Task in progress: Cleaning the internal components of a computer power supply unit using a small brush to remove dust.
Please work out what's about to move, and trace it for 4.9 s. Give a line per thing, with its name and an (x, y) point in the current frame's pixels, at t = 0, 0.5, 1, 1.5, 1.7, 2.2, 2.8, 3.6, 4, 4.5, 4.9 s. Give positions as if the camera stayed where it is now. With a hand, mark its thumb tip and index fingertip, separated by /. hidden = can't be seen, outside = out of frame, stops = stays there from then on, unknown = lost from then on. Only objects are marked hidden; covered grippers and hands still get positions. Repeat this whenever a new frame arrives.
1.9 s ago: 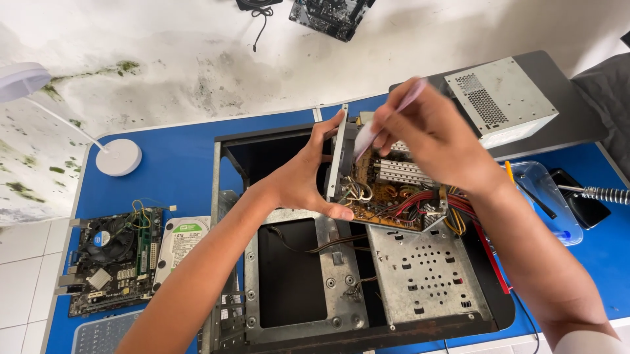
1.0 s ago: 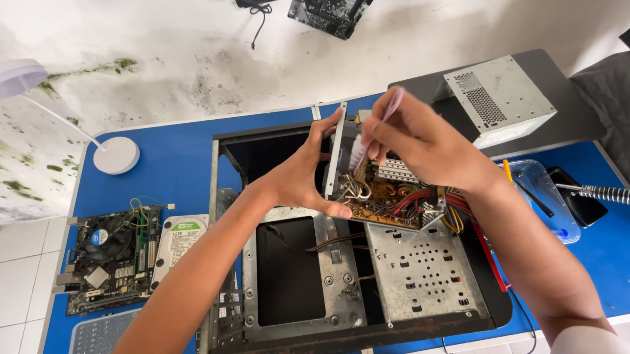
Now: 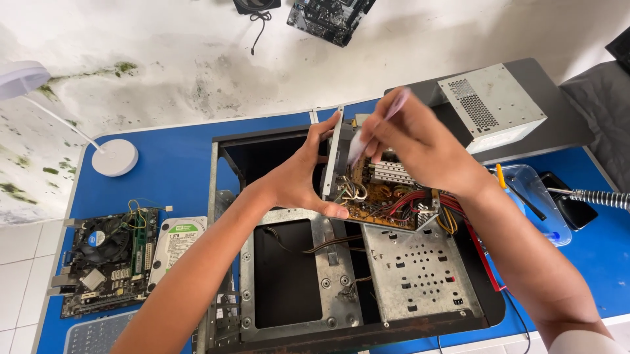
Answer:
pink cleaning brush: (377, 125) (387, 117) (403, 106) (400, 101) (387, 124) (369, 126) (369, 126) (371, 127) (388, 110) (400, 95) (381, 92)
right hand: (374, 121)/(373, 127) (380, 118)/(385, 122) (409, 97)/(412, 101) (401, 91)/(403, 100) (380, 117)/(383, 120) (355, 118)/(355, 135) (355, 114)/(360, 128) (361, 115)/(367, 125) (383, 98)/(377, 107) (400, 68)/(394, 89) (376, 63)/(376, 80)

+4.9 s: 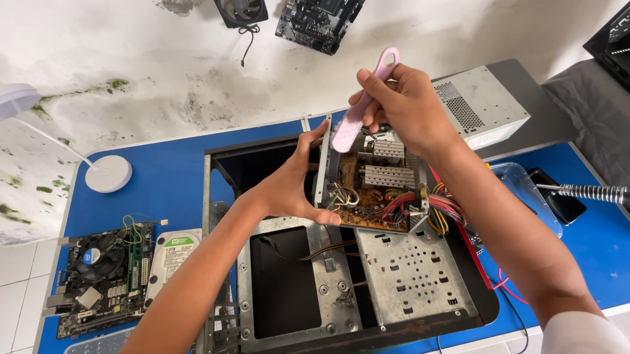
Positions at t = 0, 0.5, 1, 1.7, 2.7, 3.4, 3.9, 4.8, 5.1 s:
pink cleaning brush: (366, 99) (382, 103) (389, 108) (387, 109) (373, 131) (397, 109) (383, 121) (350, 154) (360, 131)
right hand: (360, 72)/(362, 87) (376, 77)/(377, 91) (381, 77)/(377, 116) (381, 78)/(378, 115) (357, 114)/(364, 137) (394, 77)/(388, 112) (371, 96)/(377, 129) (347, 137)/(338, 147) (362, 114)/(350, 124)

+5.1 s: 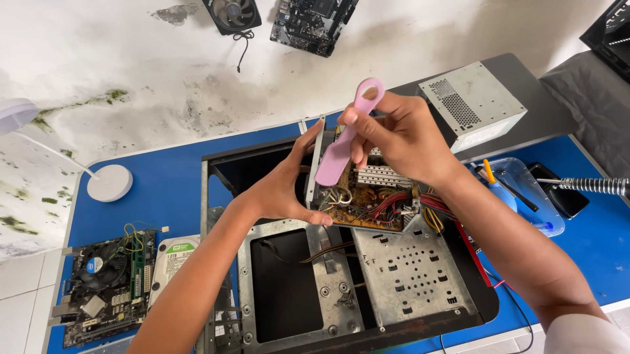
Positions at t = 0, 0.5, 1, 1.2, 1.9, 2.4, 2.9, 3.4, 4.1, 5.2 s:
pink cleaning brush: (348, 133) (340, 149) (349, 131) (341, 149) (343, 147) (347, 140) (340, 156) (345, 158) (345, 146) (356, 132)
right hand: (349, 116)/(338, 126) (337, 127)/(333, 142) (352, 104)/(344, 117) (340, 123)/(334, 134) (340, 119)/(336, 134) (349, 114)/(340, 130) (337, 144)/(327, 149) (343, 145)/(336, 156) (346, 131)/(337, 140) (360, 110)/(348, 124)

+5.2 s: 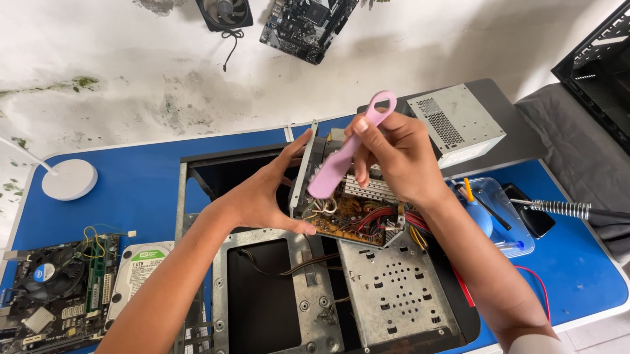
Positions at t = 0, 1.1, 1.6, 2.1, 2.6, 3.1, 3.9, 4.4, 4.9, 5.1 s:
pink cleaning brush: (352, 146) (354, 155) (347, 167) (344, 162) (369, 158) (358, 140) (358, 145) (360, 145) (342, 163) (359, 141)
left hand: (314, 239)/(308, 128) (313, 235)/(315, 135) (314, 234)/(314, 136) (314, 234)/(314, 136) (314, 237)/(315, 136) (321, 222)/(316, 135) (325, 211)/(320, 210) (328, 206)/(324, 204) (328, 202)/(319, 204) (328, 200)/(321, 205)
right hand: (359, 123)/(345, 137) (355, 130)/(348, 144) (341, 145)/(333, 162) (337, 147)/(330, 159) (369, 109)/(363, 147) (361, 126)/(353, 132) (351, 128)/(342, 137) (356, 126)/(346, 136) (337, 152)/(329, 157) (358, 119)/(352, 132)

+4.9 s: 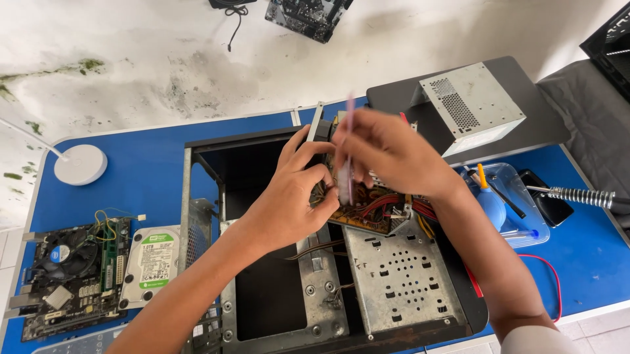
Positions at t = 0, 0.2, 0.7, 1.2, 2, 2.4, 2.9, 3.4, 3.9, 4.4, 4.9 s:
pink cleaning brush: (348, 150) (367, 127) (359, 145) (361, 145) (359, 148) (356, 155) (354, 161) (359, 150) (355, 163) (362, 149) (364, 146)
right hand: (343, 139)/(334, 144) (366, 103)/(359, 117) (347, 129)/(346, 143) (350, 132)/(353, 149) (348, 130)/(349, 146) (338, 147)/(344, 159) (330, 158)/(348, 170) (339, 143)/(351, 156) (332, 161)/(346, 171) (339, 137)/(349, 150) (342, 133)/(352, 147)

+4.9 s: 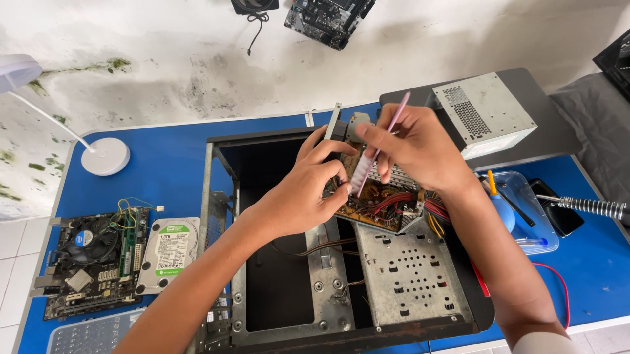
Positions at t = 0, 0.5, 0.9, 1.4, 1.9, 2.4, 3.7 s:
pink cleaning brush: (380, 145) (371, 158) (372, 156) (372, 155) (375, 148) (363, 180) (360, 164)
left hand: (349, 188)/(339, 191) (347, 188)/(338, 190) (347, 188)/(338, 190) (346, 190)/(335, 191) (332, 163)/(354, 158) (333, 166)/(356, 167) (333, 168)/(353, 164)
right hand: (360, 131)/(369, 146) (347, 151)/(364, 163) (350, 151)/(364, 162) (350, 149)/(362, 160) (365, 133)/(361, 144) (351, 183)/(344, 182) (349, 159)/(348, 169)

